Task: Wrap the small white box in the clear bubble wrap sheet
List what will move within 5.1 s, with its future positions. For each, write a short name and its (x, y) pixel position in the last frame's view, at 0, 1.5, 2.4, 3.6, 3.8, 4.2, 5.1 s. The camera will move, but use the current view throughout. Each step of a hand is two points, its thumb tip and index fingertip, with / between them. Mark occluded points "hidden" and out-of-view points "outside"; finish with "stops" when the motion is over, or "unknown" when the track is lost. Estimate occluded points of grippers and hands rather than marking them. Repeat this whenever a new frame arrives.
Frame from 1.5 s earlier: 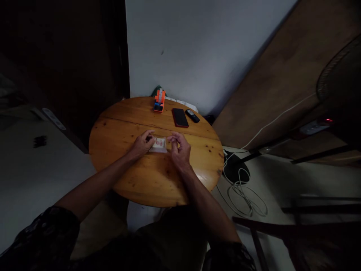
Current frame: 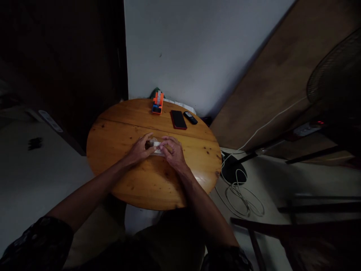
small white box: (157, 148) hidden (152, 156) (153, 150) (153, 150) (153, 150) (170, 141)
left hand: (156, 148)/(154, 133) (157, 149)/(158, 146) (152, 139)/(152, 130) (143, 143)/(145, 137) (145, 148)/(148, 144) (146, 154)/(153, 137) (154, 163)/(156, 142)
right hand: (161, 146)/(160, 146) (173, 136)/(174, 136) (174, 138)/(174, 143) (174, 141)/(177, 134) (174, 140)/(175, 132) (173, 141)/(174, 130) (170, 147)/(171, 136)

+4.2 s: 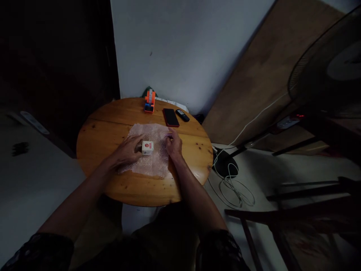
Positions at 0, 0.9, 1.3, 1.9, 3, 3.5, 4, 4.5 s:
small white box: (147, 148) (163, 138) (184, 142) (184, 142) (184, 142) (184, 142) (142, 145) (156, 141)
left hand: (140, 152)/(146, 135) (148, 161)/(149, 140) (145, 165)/(149, 144) (147, 164)/(150, 143) (149, 158)/(153, 149) (161, 174)/(163, 156) (161, 171)/(162, 157) (147, 154)/(149, 154)
right hand: (167, 138)/(167, 128) (164, 144)/(165, 134) (184, 144)/(189, 134) (133, 146)/(137, 140) (164, 156)/(168, 163) (184, 145)/(186, 136) (143, 147)/(144, 142) (155, 143)/(155, 138)

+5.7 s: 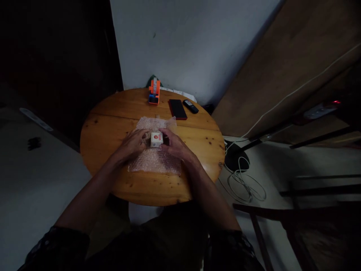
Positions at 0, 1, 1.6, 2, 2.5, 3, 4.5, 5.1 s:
clear bubble wrap sheet: (155, 146) (155, 146) (154, 147) (155, 140) (155, 134) (158, 134) (153, 133) (152, 133)
left hand: (143, 144)/(150, 133) (151, 145)/(159, 133) (151, 145)/(157, 135) (154, 144)/(158, 136) (145, 128)/(148, 126) (154, 138)/(158, 134) (142, 137)/(133, 142) (143, 136)/(138, 137)
right hand: (161, 147)/(157, 131) (164, 151)/(162, 133) (163, 171)/(162, 168) (164, 157)/(162, 156) (170, 131)/(165, 132) (167, 134)/(164, 133) (156, 142)/(150, 137) (156, 143)/(150, 137)

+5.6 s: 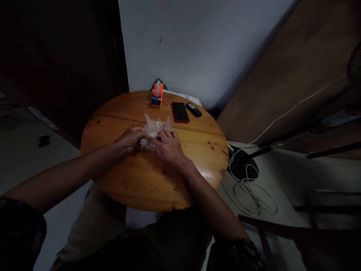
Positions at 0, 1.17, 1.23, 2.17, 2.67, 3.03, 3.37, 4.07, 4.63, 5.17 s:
small white box: (153, 140) (157, 140) (156, 140) (153, 139) (154, 140) (158, 141) (162, 141) (162, 142) (158, 140) (158, 140)
clear bubble wrap sheet: (156, 133) (159, 135) (158, 135) (154, 134) (158, 134) (161, 132) (164, 136) (164, 135) (158, 134) (159, 133)
right hand: (154, 144)/(149, 139) (165, 142)/(158, 137) (164, 143)/(157, 136) (150, 146)/(148, 142) (157, 145)/(151, 138) (165, 144)/(156, 139) (173, 134)/(175, 127) (170, 137)/(173, 129) (162, 139)/(160, 132) (162, 141)/(163, 124)

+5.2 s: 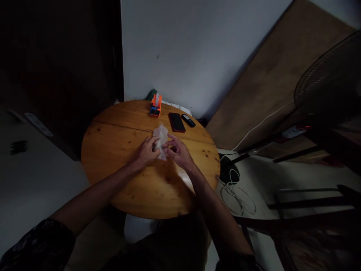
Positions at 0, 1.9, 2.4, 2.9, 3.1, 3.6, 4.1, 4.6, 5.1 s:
clear bubble wrap sheet: (161, 142) (160, 142) (161, 147) (159, 153) (158, 152) (159, 150) stops
left hand: (157, 149)/(160, 138) (156, 150)/(162, 144) (156, 149)/(153, 132) (155, 154)/(155, 148) (155, 159)/(157, 150) (159, 151)/(159, 140) (160, 152)/(155, 142) (161, 154)/(158, 147) (161, 152)/(157, 146)
right hand: (164, 150)/(164, 134) (159, 132)/(164, 133) (162, 147)/(164, 147) (157, 163)/(158, 154) (160, 159)/(158, 154) (162, 145)/(162, 149) (164, 141)/(164, 146) (163, 139)/(163, 146) (165, 145)/(165, 145)

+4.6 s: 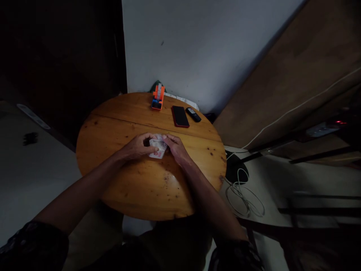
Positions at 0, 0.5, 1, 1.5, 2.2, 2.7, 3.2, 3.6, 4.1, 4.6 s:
left hand: (159, 150)/(156, 143) (158, 148)/(156, 142) (158, 150)/(156, 143) (158, 148)/(156, 135) (159, 146)/(157, 127) (159, 144)/(158, 127) (159, 142)/(157, 127) (158, 143)/(158, 127) (158, 140)/(156, 126) (155, 137)/(154, 127)
right hand: (161, 135)/(162, 142) (163, 141)/(165, 140) (161, 141)/(157, 140) (161, 141)/(157, 139) (160, 133)/(162, 127) (160, 134)/(163, 125) (162, 135)/(160, 126) (160, 134)/(161, 127) (161, 135)/(158, 136) (157, 138)/(153, 139)

